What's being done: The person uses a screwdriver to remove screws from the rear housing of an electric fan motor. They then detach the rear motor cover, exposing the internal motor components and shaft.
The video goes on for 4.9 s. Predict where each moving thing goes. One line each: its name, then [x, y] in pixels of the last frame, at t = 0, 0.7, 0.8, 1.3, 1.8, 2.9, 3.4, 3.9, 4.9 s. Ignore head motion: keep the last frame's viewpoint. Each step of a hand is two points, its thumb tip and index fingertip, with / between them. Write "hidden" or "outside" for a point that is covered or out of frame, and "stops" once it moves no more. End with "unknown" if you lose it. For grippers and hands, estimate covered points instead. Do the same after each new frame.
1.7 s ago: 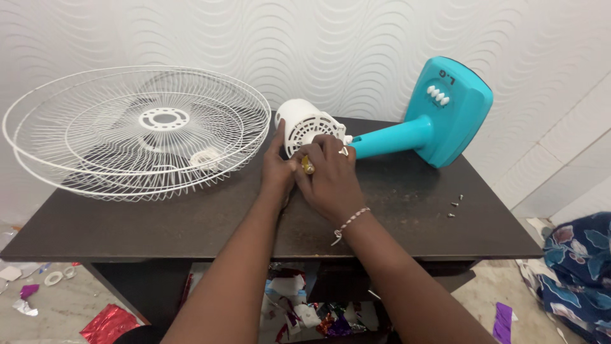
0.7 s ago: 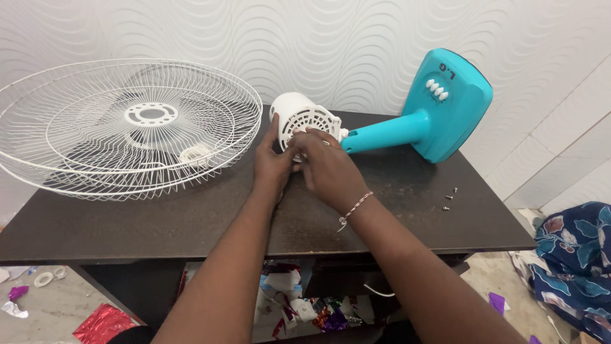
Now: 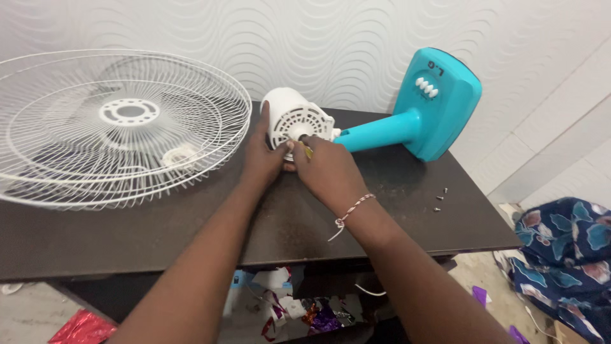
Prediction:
yellow-handled screwdriver: [307, 151] [285, 134] [283, 133] [304, 144] [284, 138] hidden [288, 121] [296, 55] [290, 16]
teal fan body with white motor: [376, 133] [372, 127] [371, 127] [369, 126] [369, 128] [378, 133] [377, 134] [376, 122] [375, 113]
white vented motor cover: [301, 129] [302, 126] [300, 126] [297, 126] [299, 125] [299, 116] [281, 123] [285, 104] [288, 74]
left hand: [288, 146]/[266, 104] [290, 138]/[273, 100] [288, 140]/[271, 106] [289, 139]/[269, 107] [287, 137]/[269, 99] [285, 136]/[270, 99] [286, 135]/[269, 98] [292, 108]/[275, 83] [285, 73]/[273, 64]
right hand: [293, 143]/[303, 150] [288, 155]/[294, 144] [298, 155]/[295, 140] [288, 128]/[303, 154] [288, 154]/[294, 159] [279, 155]/[277, 141] [284, 126]/[285, 109] [291, 63]/[297, 29] [282, 22]/outside

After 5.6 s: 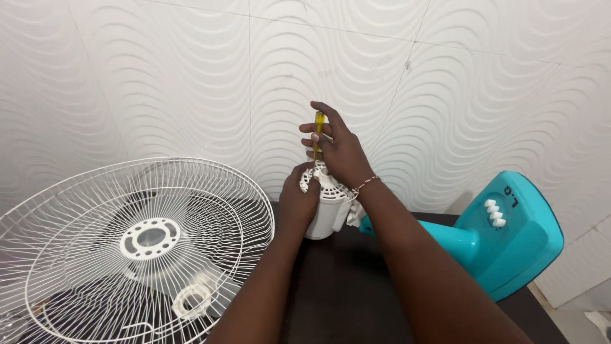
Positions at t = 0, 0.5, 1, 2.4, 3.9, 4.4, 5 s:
left hand: [314, 180]/[311, 163] [317, 178]/[310, 163] [317, 178]/[310, 164] [315, 177]/[308, 164] [317, 179]/[300, 158] stops
right hand: [315, 137]/[313, 104] [312, 136]/[313, 112] [308, 138]/[309, 113] [302, 138]/[315, 112] [313, 141]/[322, 114] [311, 141]/[307, 111] [317, 140]/[316, 115]

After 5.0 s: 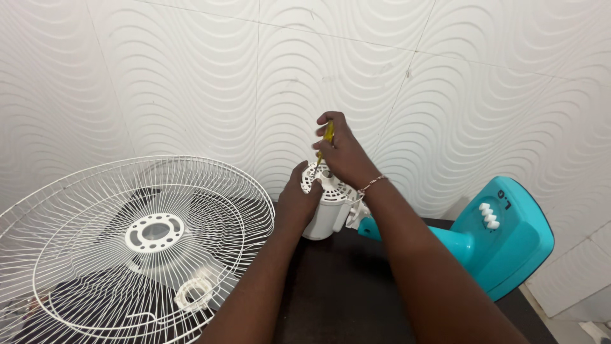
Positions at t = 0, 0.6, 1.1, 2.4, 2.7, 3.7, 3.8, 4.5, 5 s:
yellow-handled screwdriver: [327, 137] [323, 137] [323, 136] [335, 136] [339, 139] [353, 153] [354, 153] [372, 155] [390, 152]
left hand: [319, 183]/[304, 163] [319, 182]/[304, 162] [320, 183]/[305, 162] [321, 183]/[308, 163] [321, 185]/[307, 172] [315, 174]/[310, 170] [313, 171]/[311, 171] [318, 170]/[311, 167] [323, 161]/[316, 160]
right hand: [319, 142]/[319, 118] [319, 147]/[314, 112] [321, 144]/[315, 110] [329, 142]/[341, 100] [336, 143]/[344, 108] [348, 152]/[359, 134] [347, 152]/[360, 134] [367, 153]/[388, 137] [380, 151]/[401, 135]

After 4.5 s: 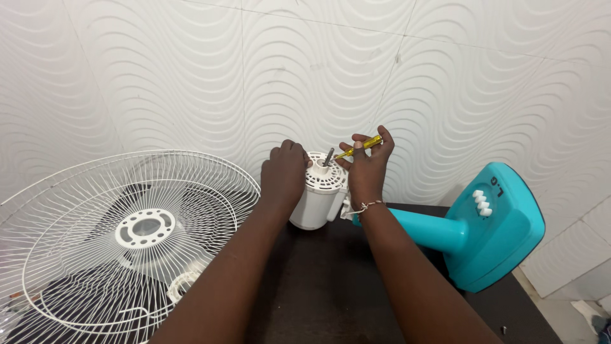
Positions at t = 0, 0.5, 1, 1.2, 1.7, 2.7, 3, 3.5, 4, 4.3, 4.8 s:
yellow-handled screwdriver: [364, 145] [381, 141] [362, 166] [366, 183] [404, 258] [510, 329] [519, 340] [418, 295] [412, 272] [413, 269] [411, 265]
white vented motor cover: [324, 172] [324, 172] [324, 172] [324, 172] [324, 172] [324, 172] [324, 172] [324, 172] [330, 165] [333, 166] [323, 189]
left hand: [310, 162]/[303, 159] [313, 152]/[307, 151] [338, 175]/[332, 172] [346, 189]/[339, 186] [370, 243]/[372, 252] [394, 288]/[386, 282] [392, 285]/[384, 280] [319, 198]/[310, 190] [337, 171]/[315, 147] [332, 163]/[321, 154] [325, 187]/[321, 181]
right hand: [358, 143]/[379, 127] [371, 141]/[392, 125] [345, 160]/[342, 161] [350, 179]/[344, 183] [381, 252]/[379, 246] [496, 329]/[500, 321] [500, 315]/[501, 306] [407, 267]/[394, 273] [420, 248]/[391, 248] [422, 245]/[394, 248] [425, 241]/[403, 242]

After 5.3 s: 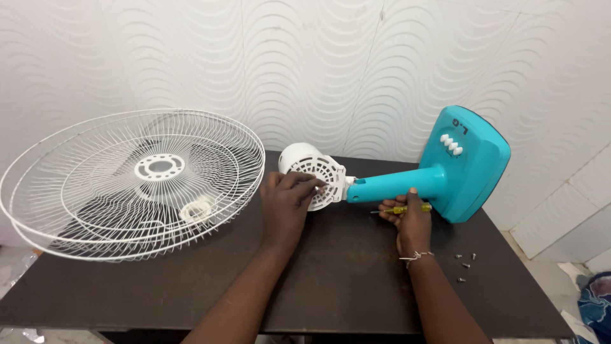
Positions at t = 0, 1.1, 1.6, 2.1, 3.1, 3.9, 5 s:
yellow-handled screwdriver: [402, 209] [375, 233] [366, 237] [363, 241] [358, 251] hidden hidden
white vented motor cover: [320, 182] [317, 202] stops
left hand: [317, 192]/[321, 183] [310, 218]/[318, 209] [321, 223]/[315, 205] [322, 220]/[303, 176] [321, 222]/[305, 178] [323, 219]/[295, 181] [311, 206]/[293, 186]
right hand: [414, 189]/[398, 197] [368, 233]/[364, 219] [365, 249]/[360, 220] [335, 216]/[342, 187] [322, 208]/[328, 183] [321, 206]/[327, 182] [331, 216]/[330, 184]

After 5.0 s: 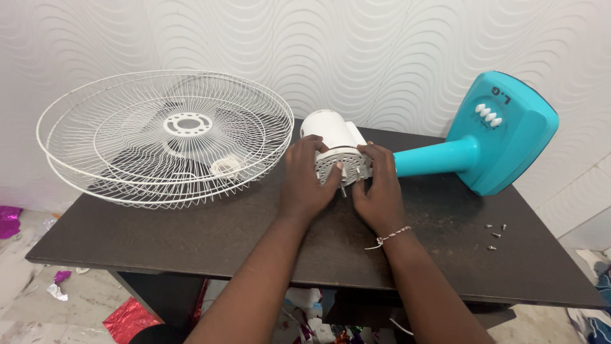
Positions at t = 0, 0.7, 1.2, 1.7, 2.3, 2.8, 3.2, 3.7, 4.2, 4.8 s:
white vented motor cover: [344, 167] [342, 165] [341, 170] [343, 171] [339, 171] [339, 173] [335, 170] [344, 174] [342, 179] [343, 183]
left hand: [340, 166]/[323, 147] [330, 160]/[323, 151] [328, 160]/[322, 153] [326, 154]/[311, 145] [320, 150]/[316, 131] [319, 150]/[317, 133] [323, 172]/[303, 164] [323, 165]/[308, 173] [320, 156]/[305, 148] [319, 165]/[305, 144]
right hand: [359, 178]/[361, 145] [350, 177]/[373, 146] [370, 166]/[373, 148] [342, 179]/[373, 142] [336, 205]/[351, 145] [337, 204]/[349, 147] [339, 199]/[351, 146] [340, 198]/[357, 148] [342, 201]/[365, 147] [336, 205]/[356, 148]

